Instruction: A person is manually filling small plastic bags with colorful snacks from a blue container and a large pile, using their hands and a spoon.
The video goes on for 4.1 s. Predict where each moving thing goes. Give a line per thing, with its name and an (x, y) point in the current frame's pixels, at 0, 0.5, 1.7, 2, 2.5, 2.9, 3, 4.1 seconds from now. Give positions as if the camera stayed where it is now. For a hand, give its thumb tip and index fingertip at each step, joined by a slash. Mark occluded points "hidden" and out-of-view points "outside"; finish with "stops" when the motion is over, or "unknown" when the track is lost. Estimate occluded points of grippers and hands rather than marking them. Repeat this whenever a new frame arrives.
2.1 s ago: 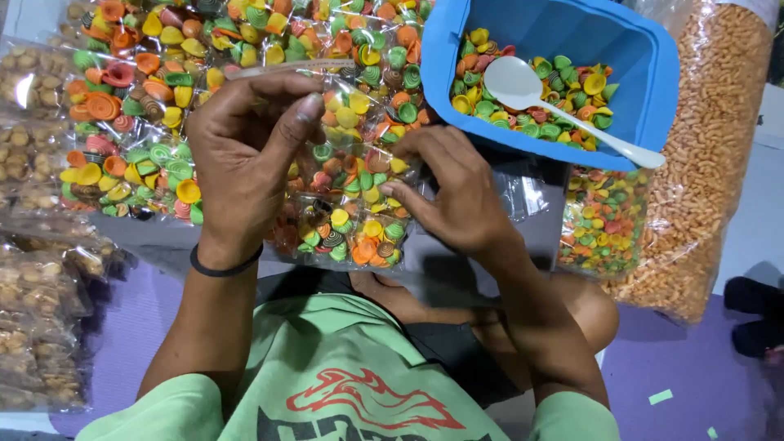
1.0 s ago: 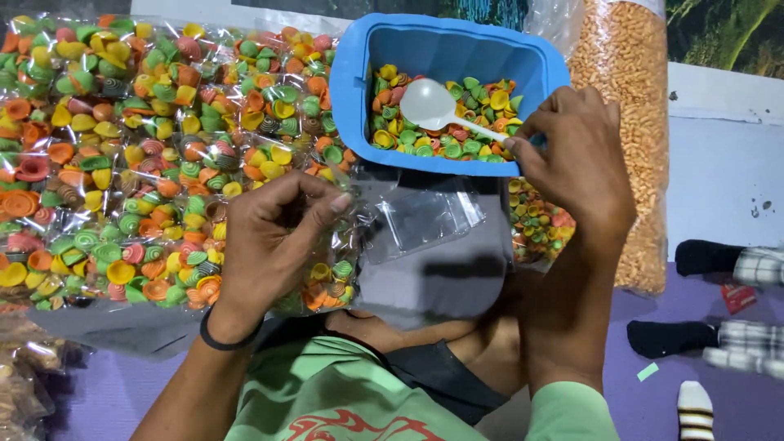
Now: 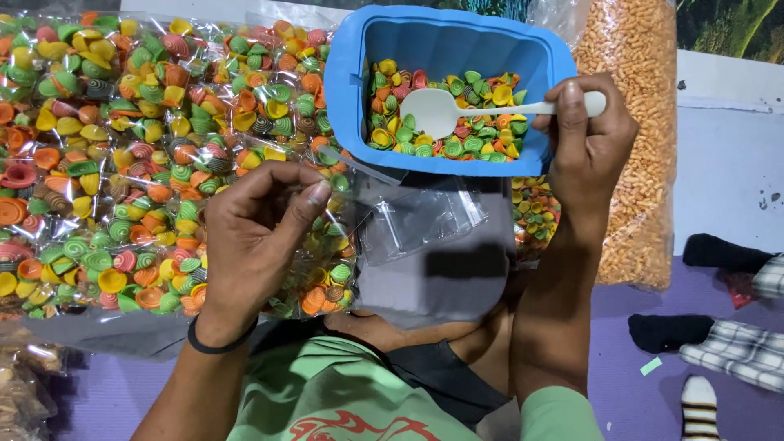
white plastic spoon: (492, 111) (495, 116) (563, 121) (558, 134) (546, 144) (533, 141) (533, 144) (532, 127)
small clear plastic bag: (333, 194) (337, 200) (372, 193) (385, 199) (383, 196) (391, 205) (394, 202) (404, 200)
left hand: (323, 194)/(324, 183) (326, 191)/(325, 185) (367, 185)/(372, 164) (377, 188)/(386, 167) (386, 188)/(392, 159) (397, 207)/(395, 160) (398, 209)/(394, 167) (391, 205)/(403, 170)
right hand: (568, 87)/(553, 97) (571, 86)/(558, 96) (698, 95)/(691, 96) (700, 100)/(679, 109) (689, 109)/(671, 118) (685, 115)/(661, 118) (681, 115)/(656, 123) (677, 107)/(652, 109)

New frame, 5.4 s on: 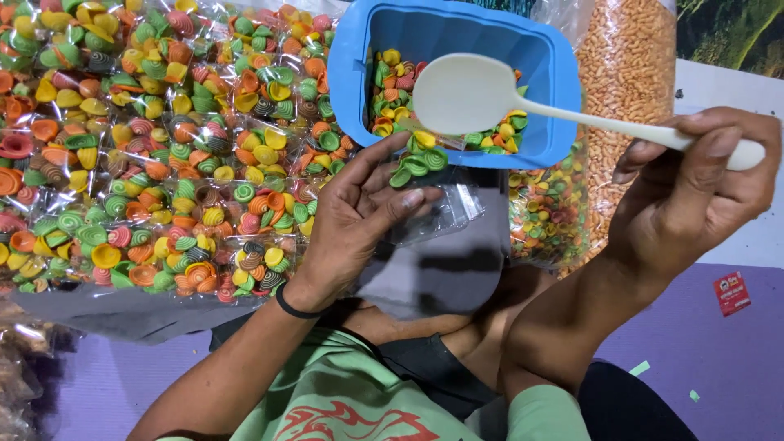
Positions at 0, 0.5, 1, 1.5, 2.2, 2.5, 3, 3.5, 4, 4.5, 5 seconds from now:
white plastic spoon: (564, 115) (580, 89) (562, 103) (544, 110) (531, 108) (548, 108) (577, 128) (575, 93) (536, 107) (521, 108) (542, 105)
small clear plastic bag: (414, 175) (406, 189) (375, 190) (389, 194) (389, 194) (400, 198) (421, 203) (404, 183) (390, 182) (401, 183) (398, 188)
left hand: (414, 202)/(407, 136) (398, 188)/(398, 167) (356, 160)/(365, 147) (389, 190)/(381, 139) (401, 203)/(387, 139) (416, 216)/(402, 146) (440, 224)/(431, 152) (419, 207)/(416, 149) (404, 206)/(391, 148) (415, 217)/(405, 153) (416, 218)/(402, 146)
right hand: (726, 139)/(708, 127) (674, 95)/(659, 91) (628, 98)/(612, 108) (627, 89)/(613, 94) (620, 91)/(604, 94) (641, 95)/(636, 97) (728, 120)/(703, 126) (673, 102)/(659, 98) (600, 95)/(588, 97) (595, 90)/(578, 97) (638, 95)/(632, 92)

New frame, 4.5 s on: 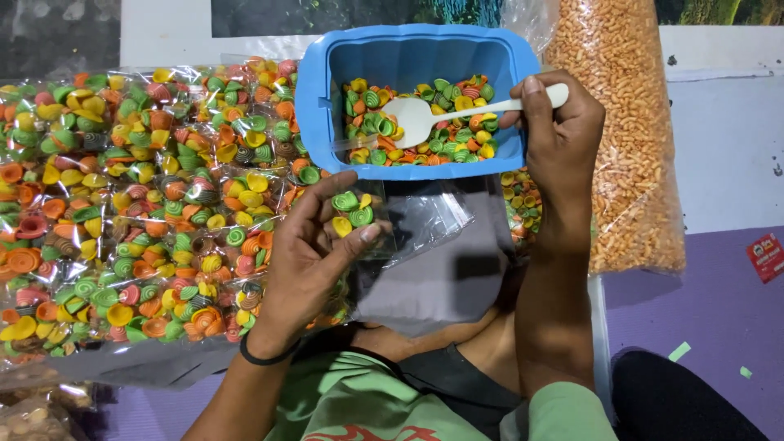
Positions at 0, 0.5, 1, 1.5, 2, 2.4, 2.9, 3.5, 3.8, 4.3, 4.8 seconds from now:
white plastic spoon: (463, 113) (487, 105) (527, 119) (541, 84) (461, 73) (450, 94) (445, 102) (453, 103) (469, 101) (543, 101) (504, 132)
small clear plastic bag: (354, 206) (350, 212) (376, 220) (362, 206) (327, 188) (320, 193) (323, 200) (326, 203) (335, 206) (368, 219) (369, 209)
left hand: (371, 235)/(354, 177) (370, 236)/(349, 172) (397, 246)/(381, 178) (380, 218)/(370, 173) (336, 204)/(320, 158) (340, 211)/(318, 154) (344, 212)/(322, 160) (348, 219)/(331, 166) (360, 224)/(339, 161) (396, 243)/(380, 179) (395, 237)/(378, 169)
right hand: (527, 83)/(514, 92) (572, 78)/(567, 77) (664, 94)/(646, 95) (662, 99)/(647, 91) (507, 82)/(502, 73) (499, 85)/(491, 88) (501, 87)/(491, 90) (524, 82)/(515, 85) (553, 79)/(546, 79) (680, 92)/(672, 91) (660, 157)/(623, 143)

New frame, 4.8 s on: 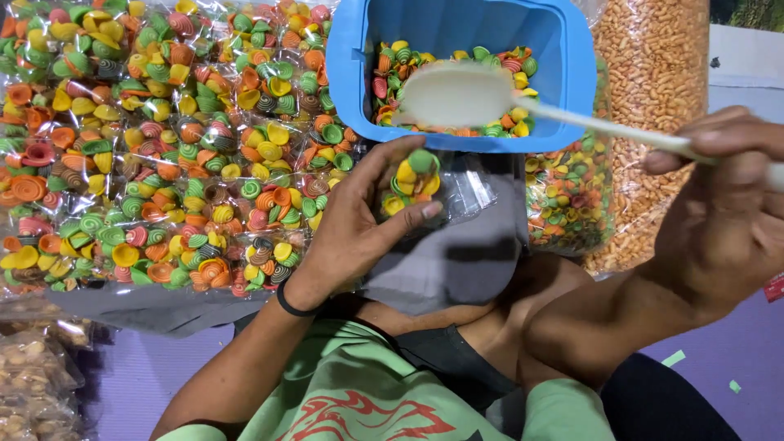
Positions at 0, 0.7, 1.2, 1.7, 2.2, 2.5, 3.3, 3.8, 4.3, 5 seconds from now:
white plastic spoon: (570, 118) (548, 71) (532, 88) (485, 97) stops
small clear plastic bag: (412, 184) (381, 159) (376, 164) (393, 170) (400, 179) (397, 184) (390, 187) (392, 162) (387, 164) (231, 152)
left hand: (436, 216)/(427, 142) (394, 171)/(393, 131) (353, 150)/(378, 124) (377, 157)/(398, 137) (386, 162)/(401, 146) (386, 167)/(394, 151) (371, 171)/(384, 152) (357, 160)/(356, 106) (369, 176)/(376, 143) (252, 168)/(212, 131)
right hand: (755, 162)/(706, 143) (635, 60)/(620, 64) (604, 76)/(623, 75) (506, 149)/(515, 112) (432, 154)/(435, 146) (423, 169)/(422, 135) (428, 170)/(420, 150) (434, 160)/(420, 156) (435, 175)/(426, 153) (443, 146)/(468, 112)

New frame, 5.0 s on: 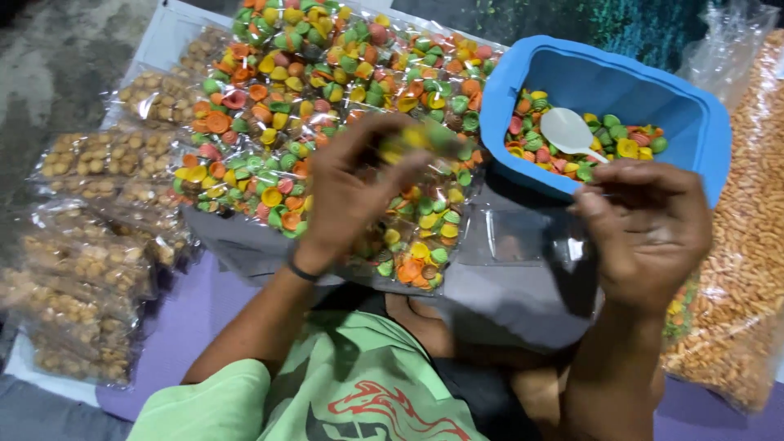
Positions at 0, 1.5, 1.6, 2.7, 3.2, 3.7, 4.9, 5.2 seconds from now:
white plastic spoon: (598, 157) (598, 157) (598, 157) (598, 157) (598, 157) (616, 177) (604, 180) (637, 180)
small clear plastic bag: (527, 236) (527, 236) (527, 236) (590, 243) (589, 268) (493, 216) (503, 203) (501, 207)
left hand: (429, 161)/(414, 121) (472, 216)/(469, 197) (490, 235)/(493, 214) (642, 288)/(664, 184) (626, 279)/(618, 271) (539, 197)/(530, 209) (541, 203)/(539, 169) (540, 202)/(538, 165)
right hand: (591, 197)/(635, 176) (576, 236)/(608, 243) (575, 238)/(607, 245) (709, 259)/(704, 248) (686, 284)/(679, 270) (728, 221)/(758, 214) (750, 192)/(733, 192) outside

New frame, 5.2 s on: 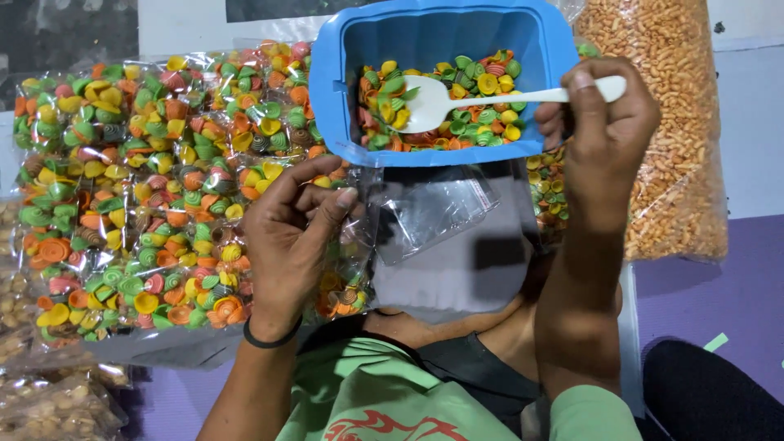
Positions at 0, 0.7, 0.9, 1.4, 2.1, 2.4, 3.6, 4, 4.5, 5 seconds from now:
white plastic spoon: (490, 100) (538, 89) (537, 88) (542, 108) (511, 130) (493, 128) (501, 119) (487, 131) (554, 71) (475, 89)
small clear plastic bag: (355, 202) (375, 196) (369, 200) (384, 203) (379, 211) (386, 218) (379, 200) (375, 204) (369, 203) (316, 214)
left hand: (349, 198)/(335, 162) (364, 196)/(361, 160) (363, 196)/(362, 166) (374, 202)/(378, 169) (375, 202)/(375, 164) (389, 216)/(386, 176) (381, 216)/(371, 168) (383, 221)/(374, 168) (379, 210)/(373, 176) (260, 172)/(291, 160)
right hand: (575, 77)/(570, 74) (640, 61)/(625, 63) (639, 64)/(627, 65) (680, 77)/(662, 75) (633, 88)/(612, 91) (607, 92)/(588, 88) (616, 104)/(604, 92) (594, 116)/(589, 106) (687, 82)/(667, 67) (533, 75)/(523, 78)

